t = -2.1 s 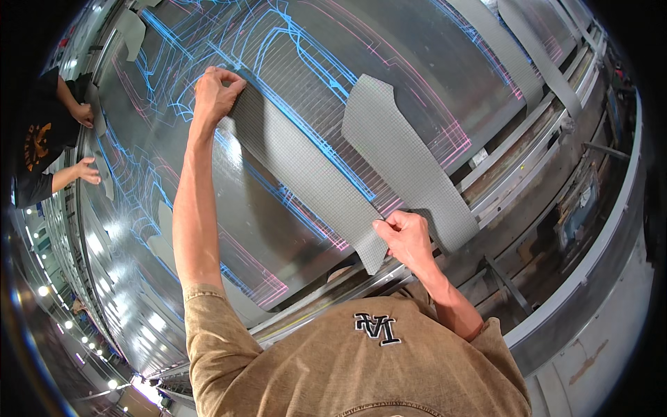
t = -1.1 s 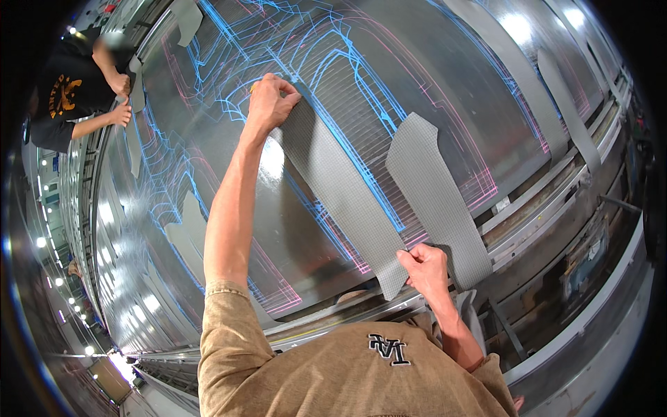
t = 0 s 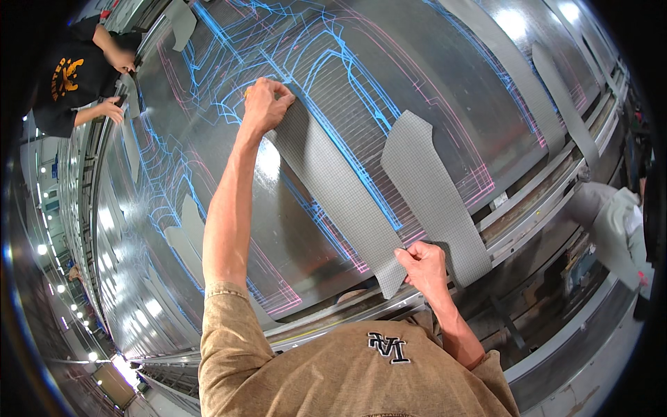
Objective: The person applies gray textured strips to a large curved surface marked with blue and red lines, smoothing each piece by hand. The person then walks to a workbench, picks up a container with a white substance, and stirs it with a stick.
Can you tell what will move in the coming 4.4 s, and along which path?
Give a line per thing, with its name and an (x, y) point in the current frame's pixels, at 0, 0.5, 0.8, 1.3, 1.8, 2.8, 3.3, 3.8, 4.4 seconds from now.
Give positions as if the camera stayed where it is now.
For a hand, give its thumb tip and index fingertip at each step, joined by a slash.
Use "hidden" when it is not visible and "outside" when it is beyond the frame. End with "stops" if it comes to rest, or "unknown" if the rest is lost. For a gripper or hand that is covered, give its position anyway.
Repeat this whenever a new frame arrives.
gray textured strip: (339, 197) (346, 198) (343, 195) (332, 189) (326, 175) (335, 187) stops
gray textured strip: (432, 196) (432, 196) (432, 196) (432, 196) (432, 196) (422, 192) (428, 211) (416, 188) (379, 166)
left hand: (290, 98)/(286, 97) (299, 108)/(284, 86) (305, 125)/(279, 97) (374, 221)/(355, 177) (376, 241)/(380, 215) (416, 242)/(409, 231) (415, 193)/(420, 190) (364, 124)/(365, 121) (313, 81)/(305, 84)
right hand: (398, 250)/(406, 264) (398, 249)/(407, 262) (397, 249)/(407, 263) (393, 253)/(405, 253) (396, 270)/(405, 262) (463, 258)/(467, 247) (483, 262)/(485, 261) (475, 245)/(475, 247) (434, 237)/(436, 235)

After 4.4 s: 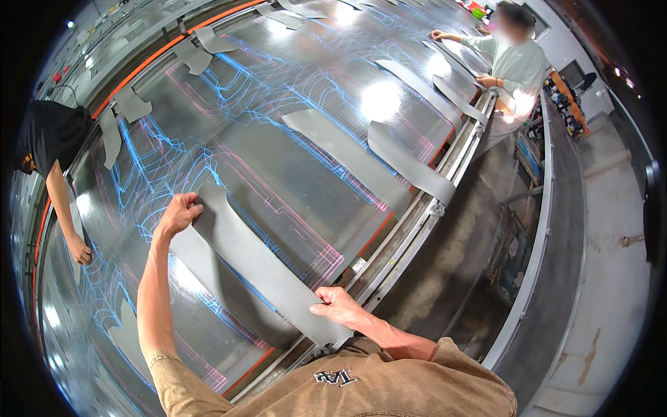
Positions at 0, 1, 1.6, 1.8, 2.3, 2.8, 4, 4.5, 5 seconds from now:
gray textured strip: (261, 266) (274, 252) (269, 248) (272, 252) stops
left hand: (201, 208)/(196, 211) (210, 198)/(208, 195) (199, 195)/(197, 195) (204, 202)/(202, 201) stops
right hand: (310, 309)/(312, 307) (317, 297)/(318, 296) (321, 298)/(325, 298) (321, 298)/(326, 299) (319, 299)/(324, 300) (320, 301)/(328, 301) (316, 305)/(331, 304) stops

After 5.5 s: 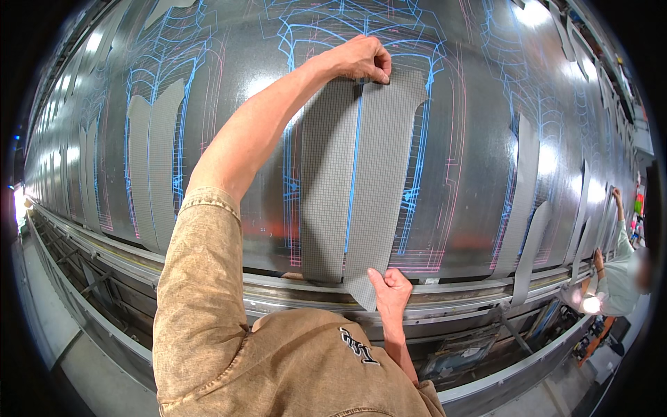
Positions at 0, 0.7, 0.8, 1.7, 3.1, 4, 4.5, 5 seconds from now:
left hand: (386, 83)/(383, 77) (385, 84)/(382, 78) (385, 82)/(382, 75) (364, 110)/(354, 116) (368, 154)/(386, 122) (329, 287)/(365, 260) (367, 135)/(379, 99) (391, 185)/(409, 150)

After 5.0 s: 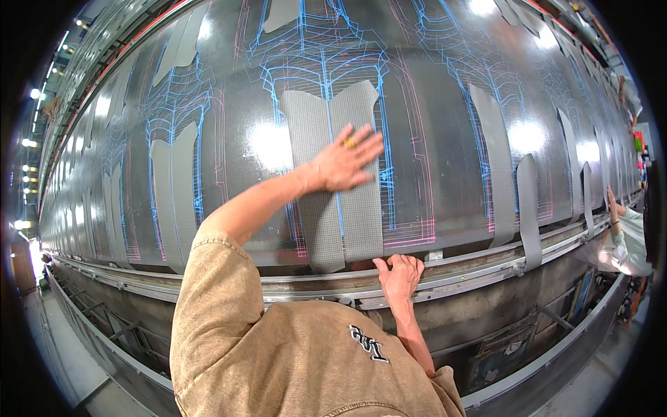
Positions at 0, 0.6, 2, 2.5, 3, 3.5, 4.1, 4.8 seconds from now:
gray textured strip: (528, 211) (528, 211) (528, 211) (522, 226) (535, 233) (527, 219) (510, 173) (509, 169)
left hand: (372, 176)/(381, 144) (381, 120)/(371, 89) (397, 233)/(393, 200) (500, 225)/(491, 226) (515, 183)/(511, 185) (513, 148)/(508, 143) (494, 104)/(491, 99) (488, 103)/(484, 99)
right hand: (377, 260)/(391, 265) (377, 260)/(388, 266) (528, 263)/(536, 260) (520, 265)/(520, 263) (555, 266)/(554, 259) (538, 261)/(539, 261) (519, 228)/(519, 226) (519, 230)/(520, 234)

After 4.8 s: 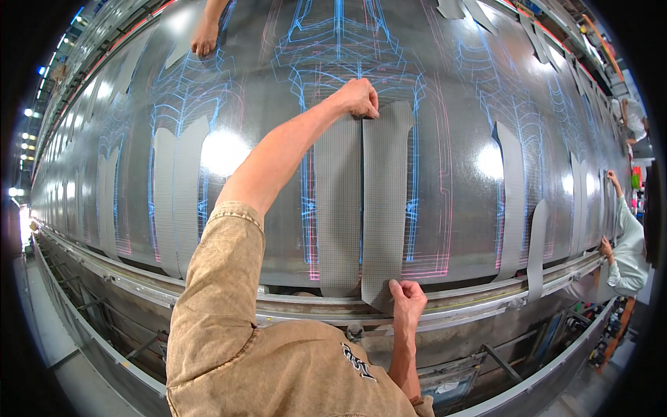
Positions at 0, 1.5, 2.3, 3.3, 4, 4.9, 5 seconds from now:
left hand: (374, 117)/(372, 112) (375, 116)/(372, 110) (375, 116)/(373, 110) (408, 198)/(413, 161) (409, 170)/(407, 135) (374, 243)/(391, 213) (371, 270)/(389, 237)

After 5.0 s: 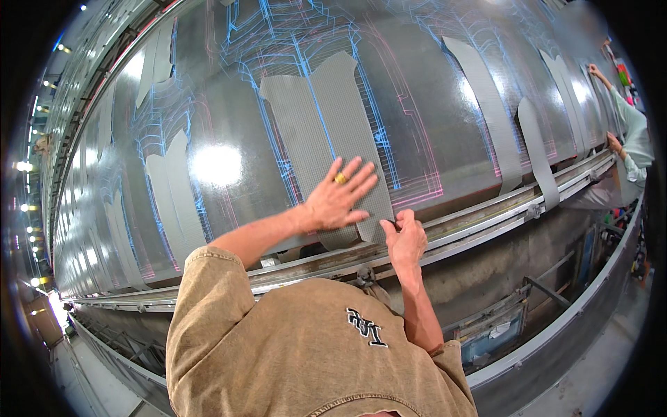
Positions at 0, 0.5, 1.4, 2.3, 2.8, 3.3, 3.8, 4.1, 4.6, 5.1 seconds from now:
gray textured strip: (537, 153) (537, 153) (524, 155) (526, 167) (502, 119) stops
left hand: (367, 213)/(374, 175) (347, 224)/(383, 218) (461, 208)/(466, 197) (519, 117)/(512, 116) (481, 52)/(478, 49) (466, 51)/(463, 49) stops
right hand: (385, 222)/(399, 219) (390, 224)/(401, 219) (544, 203)/(551, 199) (555, 213)/(553, 212) (531, 160)/(530, 161) (525, 155)/(524, 157) (525, 162)/(525, 166) (524, 163)/(526, 167) stops

